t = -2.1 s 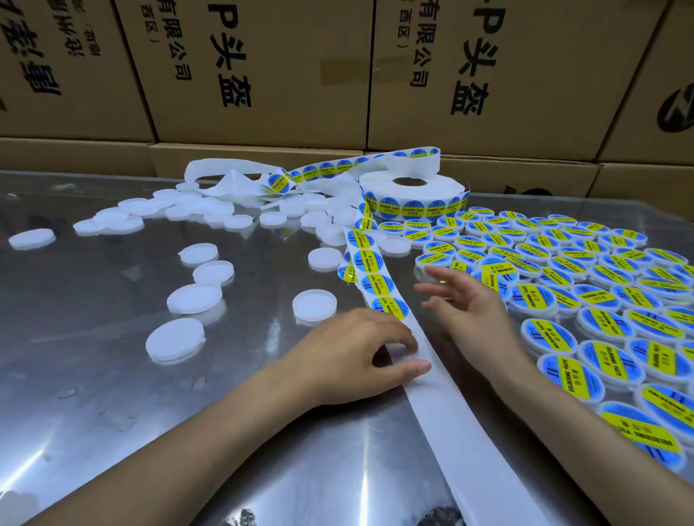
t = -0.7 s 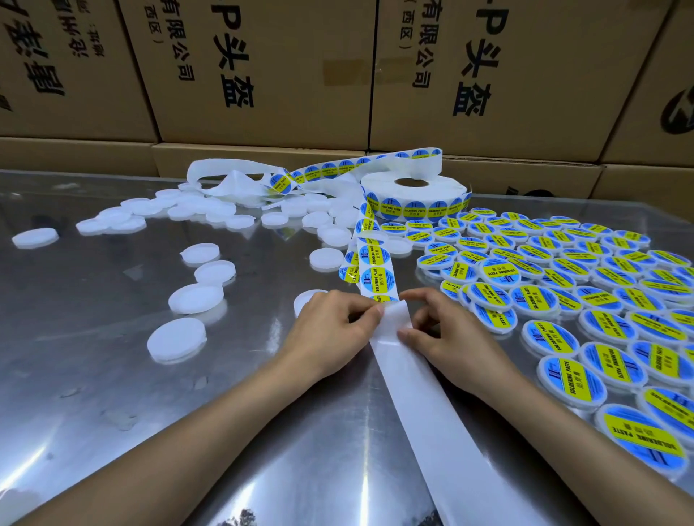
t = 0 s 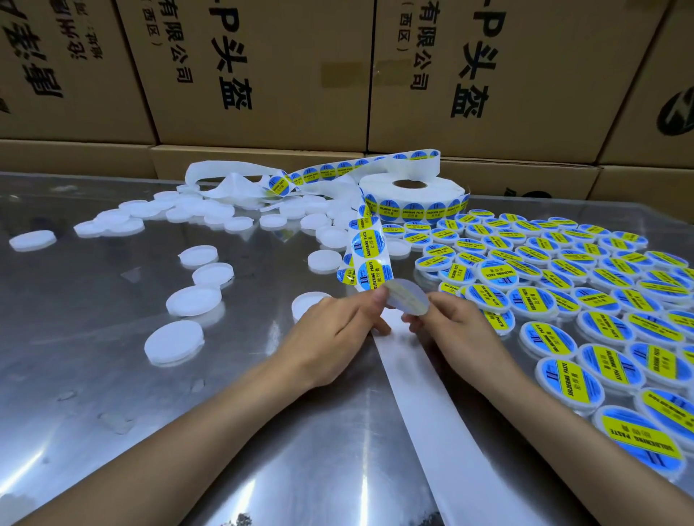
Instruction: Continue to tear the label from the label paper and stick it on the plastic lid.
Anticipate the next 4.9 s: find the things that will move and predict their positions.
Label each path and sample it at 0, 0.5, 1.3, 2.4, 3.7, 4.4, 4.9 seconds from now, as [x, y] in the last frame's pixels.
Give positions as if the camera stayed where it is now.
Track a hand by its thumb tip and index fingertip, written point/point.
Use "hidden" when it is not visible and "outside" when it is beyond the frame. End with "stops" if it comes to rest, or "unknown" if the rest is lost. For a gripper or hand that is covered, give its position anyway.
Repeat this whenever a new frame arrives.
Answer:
round blue and yellow label: [407, 296] [409, 310] [402, 312] [401, 294] [395, 306] [397, 301] [387, 294]
white plastic lid: [309, 306] [309, 306] hidden [373, 303] [390, 311] [393, 309] [388, 296]
left hand: [381, 288]/[406, 319] [386, 298]/[397, 319] [383, 318]/[365, 327] [368, 278]/[385, 308] [384, 277]/[411, 303] [390, 284]/[389, 312] [374, 266]/[400, 297]
right hand: [408, 293]/[403, 322] [405, 291]/[397, 305] [409, 296]/[407, 305] [418, 285]/[407, 290] [398, 296]/[410, 318] [397, 295]/[390, 319] [391, 305]/[391, 315]

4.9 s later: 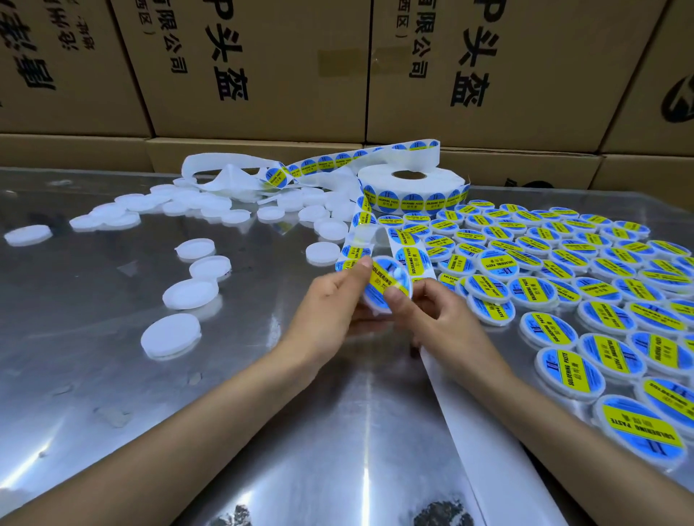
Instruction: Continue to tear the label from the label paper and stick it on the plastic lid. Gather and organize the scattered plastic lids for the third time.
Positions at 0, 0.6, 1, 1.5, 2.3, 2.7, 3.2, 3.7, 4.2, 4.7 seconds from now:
label backing paper strip: [458, 390] [458, 390] [458, 390] [458, 390] [458, 390] [454, 401] [423, 387] [417, 385] [419, 379] [424, 387]
round blue and yellow label: [385, 284] [419, 299] [415, 298] [390, 291] hidden hidden hidden hidden hidden hidden
white plastic lid: [385, 286] [419, 301] [415, 301] [390, 294] hidden hidden hidden hidden hidden hidden
white plastic lid: [195, 249] [195, 249] [195, 249] [195, 249] [195, 249] [195, 249] [195, 249] [193, 248] [203, 245] [295, 267]
white plastic lid: [210, 268] [210, 268] [210, 268] [210, 268] [210, 268] [210, 268] [210, 268] [212, 267] [227, 259] [324, 289]
white plastic lid: [191, 294] [191, 294] [191, 294] [191, 294] [191, 294] [191, 294] [191, 294] [203, 294] [216, 284] [271, 300]
white plastic lid: [170, 335] [170, 335] [170, 335] [170, 335] [170, 335] [170, 335] [170, 335] [170, 335] [189, 328] [276, 385]
left hand: [371, 257]/[398, 288] [400, 278]/[432, 293] [396, 276]/[429, 298] [378, 265]/[401, 292] [337, 285]/[319, 245] [436, 381]/[429, 320] [406, 347]/[392, 290] [228, 259]/[205, 247] [244, 259]/[232, 251] [343, 293]/[326, 278]
right hand: [389, 296]/[389, 306] [410, 272]/[405, 321] [442, 258]/[397, 301] [396, 286]/[409, 308] [459, 268]/[451, 261] [460, 269]/[449, 264] [398, 325]/[392, 300] [390, 331]/[387, 295] [395, 314]/[386, 292] [396, 322]/[390, 293]

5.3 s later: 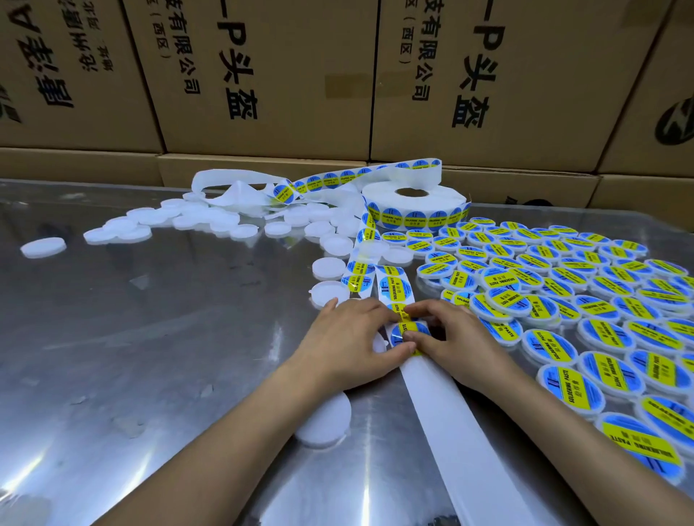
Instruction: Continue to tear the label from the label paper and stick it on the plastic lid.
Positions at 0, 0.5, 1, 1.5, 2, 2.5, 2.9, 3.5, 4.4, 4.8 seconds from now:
white plastic lid: [375, 343] [375, 343] [375, 343] [375, 343] [375, 343] [354, 334] [380, 303] [402, 310] [408, 310] [428, 310]
round blue and yellow label: [410, 333] [411, 333] [419, 337] [400, 328] [400, 299] [402, 299] [404, 305] [405, 308] [410, 308] [430, 308]
left hand: [414, 341]/[402, 316] [410, 344]/[399, 315] [419, 356]/[399, 315] [402, 335]/[399, 315] [410, 335]/[391, 317] [378, 339]/[347, 325] [371, 278]/[385, 288] [390, 285]/[404, 291] [395, 287]/[410, 292] [396, 293]/[422, 295]
right hand: [403, 333]/[401, 312] [403, 332]/[404, 321] [418, 294]/[419, 330] [392, 332]/[400, 337] [423, 291]/[405, 285] [421, 295]/[413, 289] [420, 298]/[410, 293] [421, 296]/[407, 293] [418, 291]/[435, 259] [396, 300]/[392, 303]

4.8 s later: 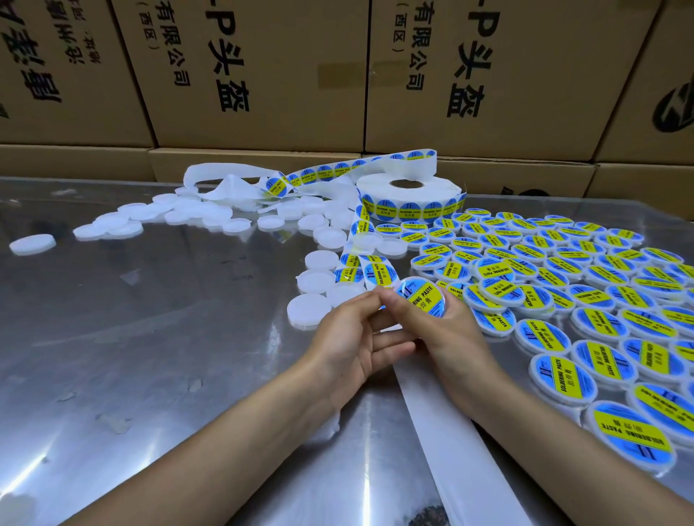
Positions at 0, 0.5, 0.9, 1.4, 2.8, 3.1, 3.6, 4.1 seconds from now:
white plastic lid: [419, 300] [421, 298] [403, 295] [418, 276] [477, 286] stops
round blue and yellow label: [420, 298] [421, 296] [403, 294] [418, 274] hidden hidden hidden hidden
round blue and yellow label: [394, 304] [394, 304] [394, 304] [394, 304] [394, 304] [394, 304] [398, 321] [374, 270]
left hand: [387, 284]/[413, 286] [430, 305]/[434, 294] [396, 282]/[405, 280] [396, 293]/[408, 291] [410, 361]/[363, 340] [374, 281]/[349, 293] [397, 319]/[398, 311] [359, 269]/[362, 275]
right hand: [386, 291]/[383, 294] [431, 262]/[392, 295] [423, 262]/[386, 286] [429, 268]/[427, 289] [394, 334]/[395, 298] [392, 330]/[395, 299] [390, 326]/[387, 299] [403, 330]/[389, 320]

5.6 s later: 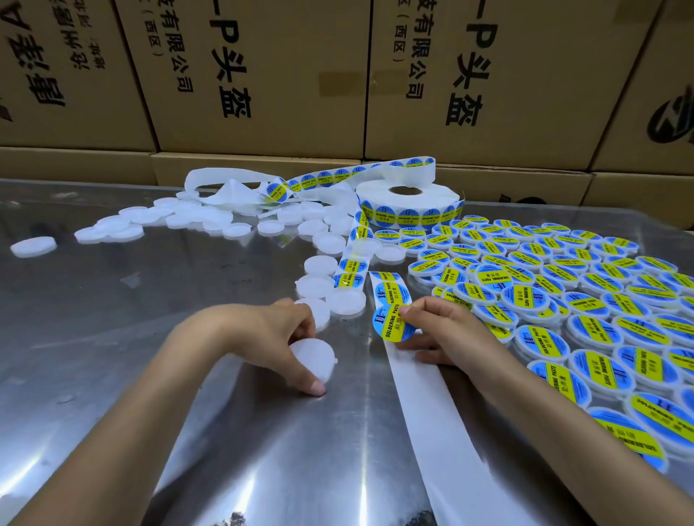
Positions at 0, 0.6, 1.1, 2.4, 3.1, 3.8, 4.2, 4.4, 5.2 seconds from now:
white plastic lid: [310, 362] [378, 319] [387, 319] [388, 302] [412, 325] [416, 320] [424, 322] [446, 290] [426, 290]
round blue and yellow label: [394, 322] [394, 313] [390, 318] [389, 302] [412, 323] [416, 318] [424, 321] [446, 289] [426, 289]
round blue and yellow label: [391, 294] [391, 294] [391, 294] [391, 294] [391, 294] [391, 294] [391, 294] [391, 294] [397, 315]
left hand: [323, 393]/[314, 340] [395, 345]/[384, 290] [403, 350]/[393, 285] [410, 332]/[395, 273] [427, 335]/[417, 303] [418, 313]/[408, 329] [418, 358]/[408, 343] [418, 365]/[413, 332] [411, 355]/[414, 334]
right hand: [395, 305]/[404, 319] [397, 305]/[406, 313] [394, 311]/[399, 318] [393, 299]/[395, 323] [415, 273]/[401, 343] [428, 269]/[406, 336] [424, 284]/[421, 297] [456, 268]/[457, 273] [413, 318]/[395, 305]

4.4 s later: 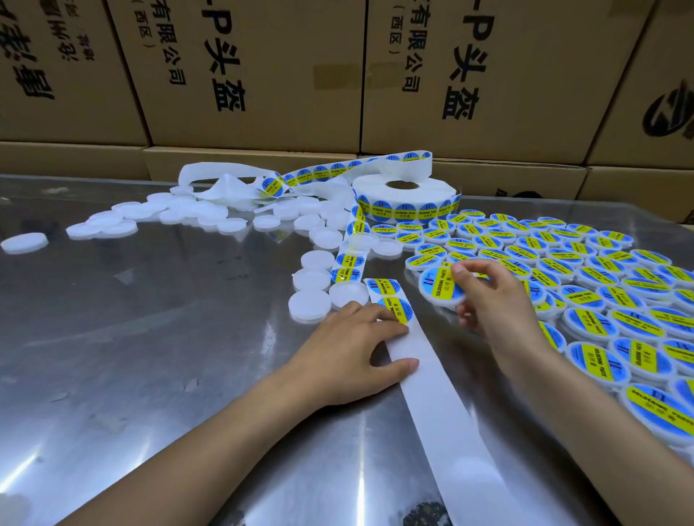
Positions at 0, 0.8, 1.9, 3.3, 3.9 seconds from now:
white plastic lid: [444, 284] [424, 284] stops
round blue and yellow label: [444, 283] [424, 283] stops
round blue and yellow label: [395, 310] [395, 309] [395, 307] [392, 308] [372, 269]
left hand: [416, 359]/[411, 326] [409, 350]/[412, 328] [377, 301]/[368, 301] [384, 310]/[388, 303] [356, 266]/[362, 272]
right hand: [454, 262]/[454, 267] [410, 312]/[393, 299] [390, 314]/[395, 309] [385, 319]/[393, 274] [392, 332]/[381, 277]

